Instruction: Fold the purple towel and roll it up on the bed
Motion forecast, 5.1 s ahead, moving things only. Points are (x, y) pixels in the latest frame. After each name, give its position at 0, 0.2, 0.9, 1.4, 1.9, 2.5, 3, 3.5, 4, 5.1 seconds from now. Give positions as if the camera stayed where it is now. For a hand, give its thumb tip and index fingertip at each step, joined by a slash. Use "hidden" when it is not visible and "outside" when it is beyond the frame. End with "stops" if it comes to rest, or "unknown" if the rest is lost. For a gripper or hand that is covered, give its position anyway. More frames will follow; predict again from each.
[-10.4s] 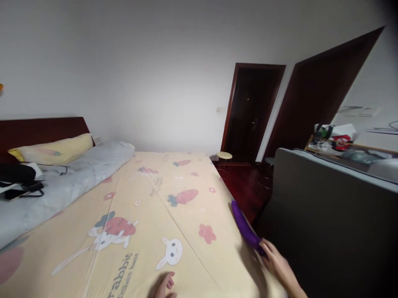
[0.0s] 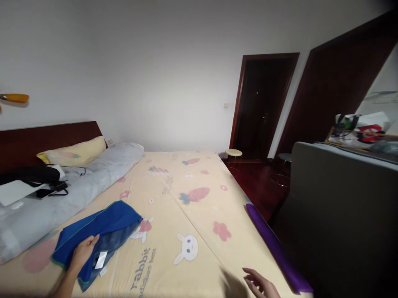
blue towel with green trim: (99, 232) (97, 228) (192, 253) (207, 258) (208, 260) (205, 260) (196, 255) (194, 258) (192, 262) (192, 261)
left hand: (98, 237)/(92, 245) (96, 221)/(92, 231) (207, 248)/(207, 250) (190, 264)/(188, 268) (194, 267)/(190, 266) (176, 259)/(175, 259) (140, 235)/(139, 235) (146, 264)/(144, 263) (133, 270)/(127, 272) (147, 252)/(148, 247)
right hand: (246, 277)/(241, 270) (243, 276)/(238, 269) (213, 253)/(212, 254) (197, 274)/(194, 265) (196, 269)/(199, 274) (219, 249)/(220, 256) (261, 245)/(260, 248) (241, 260)/(242, 261) (266, 272)/(261, 271) (240, 230)/(239, 231)

